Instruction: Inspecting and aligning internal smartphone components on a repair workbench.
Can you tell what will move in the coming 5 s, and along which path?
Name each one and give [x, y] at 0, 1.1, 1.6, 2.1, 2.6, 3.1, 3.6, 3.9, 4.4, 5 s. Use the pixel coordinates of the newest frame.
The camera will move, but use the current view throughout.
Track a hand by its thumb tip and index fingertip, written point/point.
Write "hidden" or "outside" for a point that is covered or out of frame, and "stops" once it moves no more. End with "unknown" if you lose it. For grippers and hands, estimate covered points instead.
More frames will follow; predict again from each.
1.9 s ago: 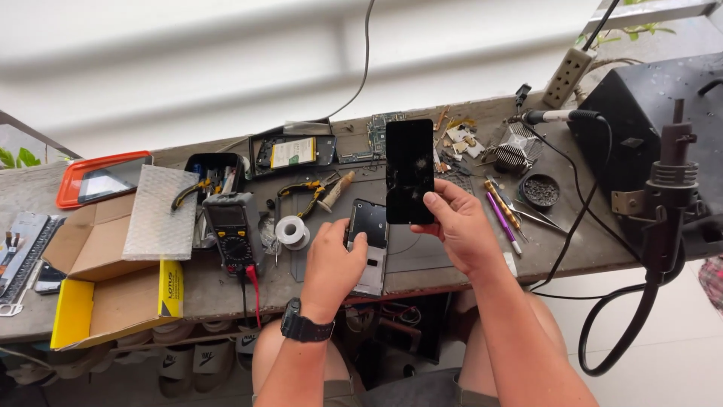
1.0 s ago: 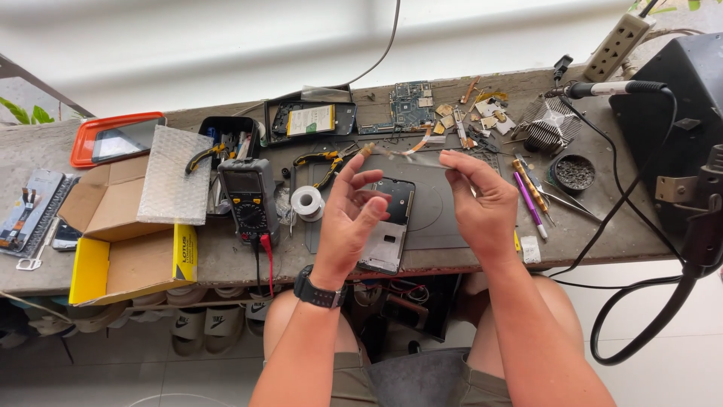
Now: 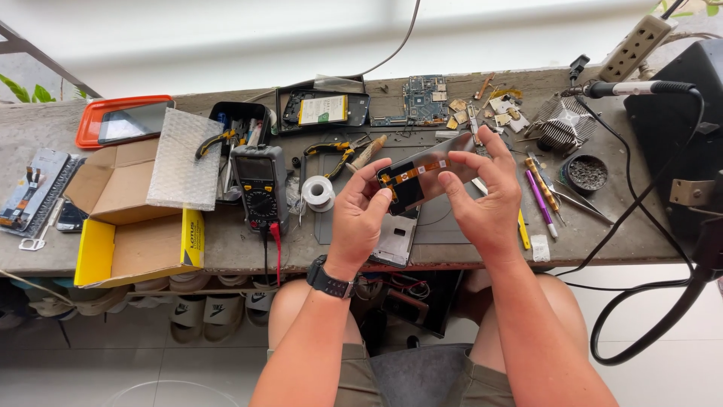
cracked phone screen panel with orange flex cable: [427, 173] [433, 176] [433, 180] [432, 183] [432, 181] [431, 177] [451, 176] [448, 172] [422, 172] [380, 182]
left hand: [384, 191]/[385, 163] [384, 193]/[386, 166] [386, 193]/[388, 166] [386, 193]/[388, 167] [384, 193]/[387, 167] [378, 190]/[379, 166] [391, 193]/[401, 165] [399, 197]/[409, 174] [394, 185]/[404, 171] [370, 176]/[374, 176]
right hand: [442, 173]/[452, 154] [456, 171]/[459, 168] [457, 172]/[458, 176] [457, 176]/[457, 179] [457, 176]/[456, 180] [456, 166]/[479, 143] [414, 212]/[431, 146] [404, 217]/[431, 142] [400, 224]/[423, 152] [374, 235]/[386, 166]

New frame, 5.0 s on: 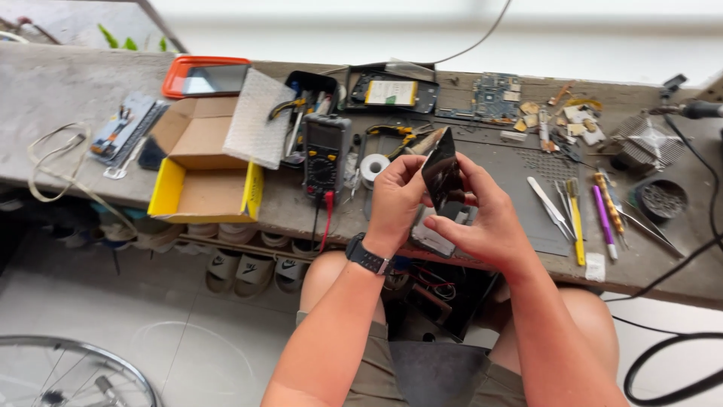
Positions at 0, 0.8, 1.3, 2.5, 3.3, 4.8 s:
cracked phone screen panel with orange flex cable: [442, 170] [476, 181] [517, 169] [452, 182] [455, 201] [464, 250]
left hand: [431, 163]/[434, 164] [411, 193]/[415, 187] [408, 197]/[412, 190] [410, 196]/[412, 191] [411, 198]/[413, 193] [377, 279]/[380, 268]
right hand: [427, 220]/[452, 154] [463, 207]/[476, 152] [511, 187]/[507, 153] [441, 214]/[469, 159] [462, 219]/[471, 179] [478, 242]/[488, 226]

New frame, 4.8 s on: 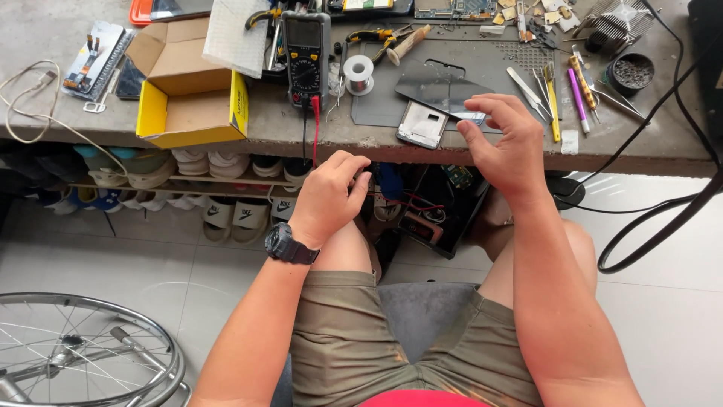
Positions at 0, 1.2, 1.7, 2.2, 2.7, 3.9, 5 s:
cracked phone screen panel with orange flex cable: [443, 95] [411, 138] [411, 138] [411, 138] [411, 138] outside outside
left hand: [367, 174]/[369, 163] [406, 77]/[409, 64] [473, 110]/[467, 117] [453, 112]/[449, 109] [404, 103]/[409, 89] [393, 82]/[393, 77] [453, 125]/[425, 84]
right hand: [460, 122]/[467, 103] [417, 150]/[352, 130] [367, 237]/[355, 137] [362, 236]/[359, 129] [444, 135]/[436, 103] [514, 72]/[522, 31] [536, 72]/[508, 76]

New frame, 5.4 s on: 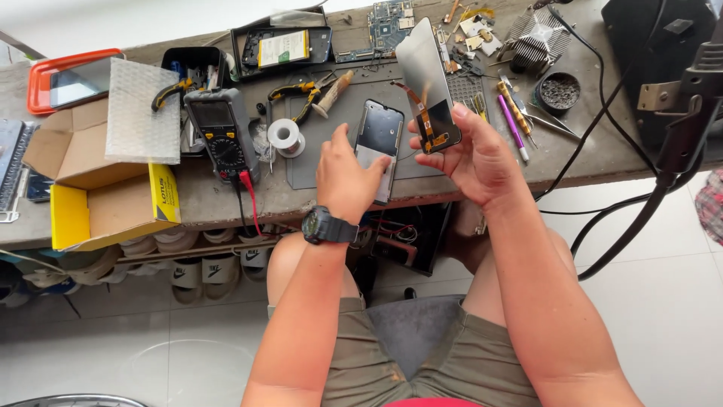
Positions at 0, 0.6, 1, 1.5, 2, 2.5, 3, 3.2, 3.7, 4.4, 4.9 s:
cracked phone screen panel with orange flex cable: [427, 86] [392, 62] [353, 73] [342, 111] [340, 114] [325, 113] [327, 113] [326, 112] [327, 113] [326, 123] [352, 119]
phone mid-frame chassis: [378, 147] [323, 122] [319, 129] [316, 123] [325, 124] [324, 122] [328, 124] [329, 123] [329, 123] [329, 131] hidden
left hand: [385, 160]/[344, 127] [320, 121]/[322, 113] [296, 113]/[338, 101] [293, 114]/[329, 99] [314, 120]/[319, 101] [331, 124]/[332, 103] [337, 128]/[335, 104] [337, 127]/[334, 104] [343, 127]/[338, 101] [328, 124]/[337, 102] [339, 126]/[346, 97]
right hand: [457, 109]/[431, 113] [440, 93]/[415, 91] [410, 106]/[387, 97] [395, 147]/[376, 123] [385, 160]/[376, 129] [363, 169]/[363, 129] [363, 169]/[363, 129] [360, 170]/[359, 130] [360, 171]/[357, 130] [369, 143]/[357, 131] [394, 131]/[388, 111]

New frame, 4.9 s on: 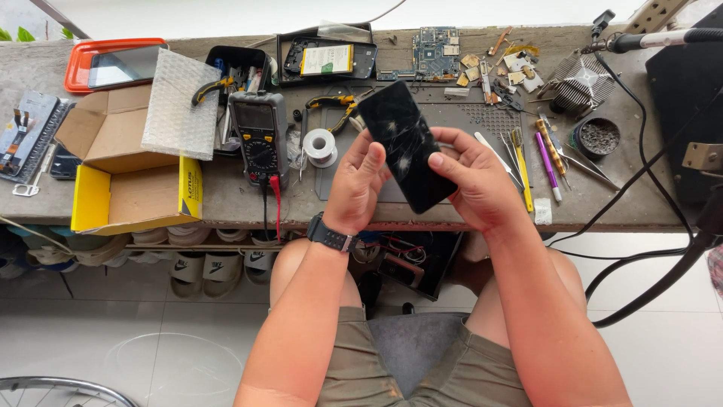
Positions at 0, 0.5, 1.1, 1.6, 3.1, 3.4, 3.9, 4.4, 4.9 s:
cracked phone screen panel with orange flex cable: [407, 146] [408, 144] [443, 178] [417, 165] [363, 145] [362, 144] [372, 136] hidden hidden
phone mid-frame chassis: hidden hidden hidden hidden [369, 146] [369, 144] [377, 136] [373, 143] [417, 163]
left hand: [378, 146]/[387, 117] [389, 143]/[397, 143] [433, 172]/[434, 171] [389, 141]/[398, 159] [329, 126]/[346, 123] [331, 129]/[352, 124] [354, 127]/[377, 131] [348, 129]/[381, 123] [403, 171]/[420, 134]
right hand: [432, 158]/[427, 136] [435, 141]/[426, 134] [467, 126]/[454, 123] [449, 131]/[437, 118] [382, 185]/[412, 150] [382, 189]/[382, 188] [403, 170]/[399, 154] [392, 202]/[387, 171] [421, 166]/[425, 145]

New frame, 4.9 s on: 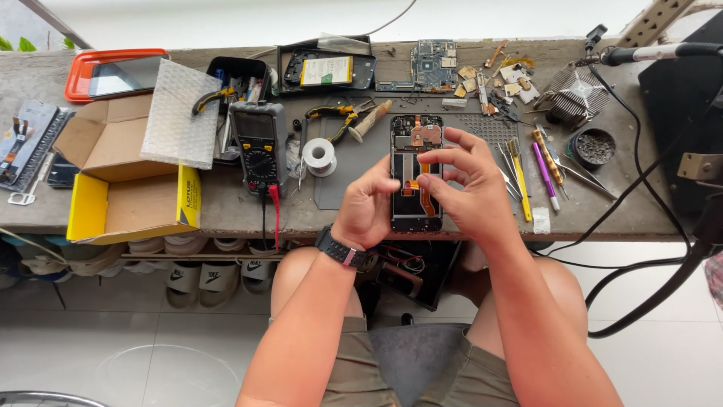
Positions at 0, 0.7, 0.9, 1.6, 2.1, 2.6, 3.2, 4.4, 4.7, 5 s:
phone mid-frame chassis: [416, 173] [419, 170] [421, 172] [433, 179] [436, 181] [437, 184] [431, 187] [428, 191] stops
left hand: [402, 181]/[419, 144] [417, 185]/[424, 154] [418, 184]/[426, 150] [429, 190]/[437, 157] [431, 189]/[439, 159] [432, 190]/[440, 163] [427, 184]/[440, 172] [414, 176]/[427, 175] [413, 169]/[427, 167] [414, 170]/[425, 165]
right hand: [420, 176]/[424, 156] [423, 170]/[421, 155] [429, 163]/[431, 153] [445, 150]/[467, 117] [432, 159]/[463, 119] [432, 161]/[458, 122] [433, 162]/[452, 128] [429, 170]/[438, 133] stops

